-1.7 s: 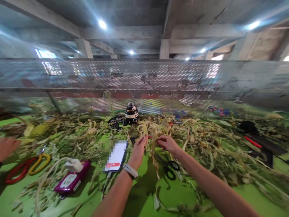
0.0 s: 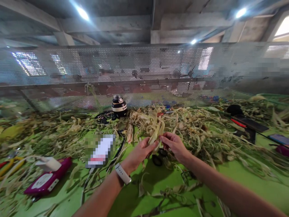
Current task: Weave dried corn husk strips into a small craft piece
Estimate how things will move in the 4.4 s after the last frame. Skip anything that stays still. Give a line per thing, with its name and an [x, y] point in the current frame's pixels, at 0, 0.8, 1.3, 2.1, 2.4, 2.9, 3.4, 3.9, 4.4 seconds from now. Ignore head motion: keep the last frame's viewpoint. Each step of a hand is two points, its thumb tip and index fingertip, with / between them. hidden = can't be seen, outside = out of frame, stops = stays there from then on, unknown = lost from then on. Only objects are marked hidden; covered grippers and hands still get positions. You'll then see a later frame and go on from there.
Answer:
bunch of dried corn husk strips: [156, 134] [156, 134] [157, 134] [157, 137] [157, 141] [156, 141] stops
left hand: [159, 143]/[157, 145] [159, 144]/[159, 143] [156, 140]/[156, 140] [148, 136]/[145, 131] [150, 142]/[154, 142] [156, 144]/[157, 149] [154, 148]/[155, 152] [154, 147]/[152, 152] [155, 149]/[155, 154]
right hand: [160, 137]/[162, 141] [159, 140]/[159, 142] [159, 140]/[157, 143] [160, 140]/[160, 143] [160, 142]/[159, 145] [158, 146]/[157, 148] [160, 148]/[161, 151] [158, 148]/[157, 150] [161, 149]/[161, 153]

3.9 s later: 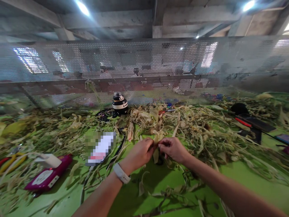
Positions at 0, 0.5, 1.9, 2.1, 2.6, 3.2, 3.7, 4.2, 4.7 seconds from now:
bunch of dried corn husk strips: [157, 142] [158, 142] [158, 125] [153, 129] [152, 129] [155, 127] [166, 138] [160, 136] [155, 124]
left hand: [155, 146]/[153, 151] [156, 148]/[155, 153] [152, 135]/[152, 128] [157, 140]/[158, 132] [157, 141]/[159, 133] [158, 140]/[156, 136] [163, 146]/[166, 152] [149, 144]/[155, 141] [138, 129]/[148, 133]
right hand: [158, 147]/[158, 149] [161, 148]/[162, 152] [163, 136]/[165, 139] [158, 146]/[158, 147] [158, 144]/[158, 145] [156, 145]/[155, 147] [161, 139]/[162, 141] [168, 130]/[171, 134] [169, 130]/[171, 131]

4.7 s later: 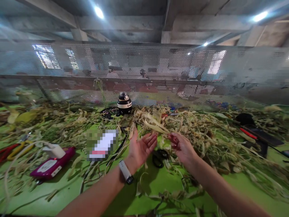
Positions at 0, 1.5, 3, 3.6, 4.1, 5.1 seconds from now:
bunch of dried corn husk strips: [157, 126] [166, 136] [145, 128] [147, 128] [153, 129] [158, 131]
left hand: [141, 129]/[150, 134] [166, 152]/[167, 155] [141, 130]/[144, 129] [144, 133]/[147, 131] [153, 137]/[154, 136] [155, 139]/[154, 143]
right hand: [171, 133]/[173, 134] [162, 137]/[154, 143] [171, 155]/[171, 152] [173, 139]/[175, 141] [170, 139]/[172, 141] [169, 140]/[169, 140]

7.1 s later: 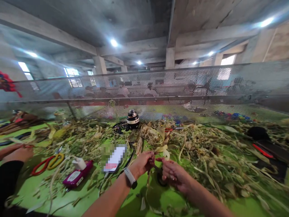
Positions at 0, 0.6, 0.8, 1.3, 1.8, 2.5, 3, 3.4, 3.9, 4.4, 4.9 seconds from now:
bunch of dried corn husk strips: [163, 153] [163, 152] [164, 153] [164, 156] [164, 154] [166, 168] [166, 154] [157, 160] [161, 167] [165, 172] [160, 158]
left hand: [157, 152]/[153, 156] [160, 152]/[158, 155] [160, 154]/[159, 156] [158, 154]/[157, 157] [155, 152]/[157, 157] [151, 161]/[157, 159] [157, 147]/[156, 154] [153, 151]/[154, 154] [158, 159]/[155, 166] [162, 162]/[160, 168] [154, 151]/[154, 156]
right hand: [162, 159]/[159, 162] [160, 156]/[162, 157] [157, 157]/[160, 159] [159, 170]/[155, 172] [161, 165]/[160, 169] [173, 155]/[173, 159] [160, 160]/[161, 164] [158, 165]/[161, 173] [170, 154]/[170, 159] [175, 150]/[175, 154] [161, 176]/[164, 182]

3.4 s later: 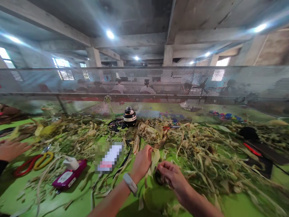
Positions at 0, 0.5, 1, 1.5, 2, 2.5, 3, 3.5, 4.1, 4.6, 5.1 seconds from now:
bunch of dried corn husk strips: [155, 159] [160, 166] [165, 172] [159, 158] [162, 160] [163, 162] [169, 168] [158, 154] [160, 154] [158, 155] [161, 157]
left hand: [151, 150]/[153, 153] [157, 158]/[153, 165] [161, 162]/[159, 168] [153, 150]/[153, 155] [156, 155]/[157, 159] [159, 158]/[157, 163] [165, 169]/[163, 170] [160, 161]/[158, 159] [162, 162]/[161, 161] [160, 161]/[160, 161] [161, 162]/[162, 163]
right hand: [157, 165]/[160, 173] [170, 154]/[169, 159] [175, 149]/[174, 153] [160, 175]/[163, 181] [165, 161]/[165, 165] [168, 158]/[167, 162] [168, 156]/[164, 157] [165, 165]/[162, 162] [165, 166]/[163, 166] [167, 163]/[163, 163] [162, 167]/[160, 170]

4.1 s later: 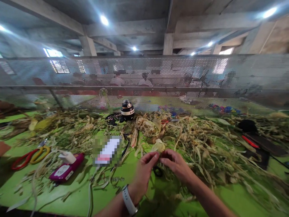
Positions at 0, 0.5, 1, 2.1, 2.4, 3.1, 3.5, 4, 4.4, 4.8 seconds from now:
bunch of dried corn husk strips: [158, 148] [157, 148] [159, 150] [164, 159] [162, 165] [159, 155] [167, 173] [161, 173] [167, 180] [167, 183]
left hand: [160, 156]/[160, 154] [158, 155]/[158, 154] [159, 156]/[160, 156] [161, 167]/[165, 163] [163, 173]/[162, 163] [161, 164]/[160, 164] [165, 174]/[165, 176] [163, 168]/[160, 172] [166, 176]/[163, 179] [162, 181]/[162, 178]
right hand: [163, 159]/[161, 159] [165, 157]/[161, 156] [160, 160]/[158, 163] [164, 153]/[165, 159] [161, 155]/[163, 161] [164, 150]/[162, 152] [163, 151]/[161, 153] [166, 149]/[165, 152] [160, 156]/[160, 158] [157, 162]/[157, 162]

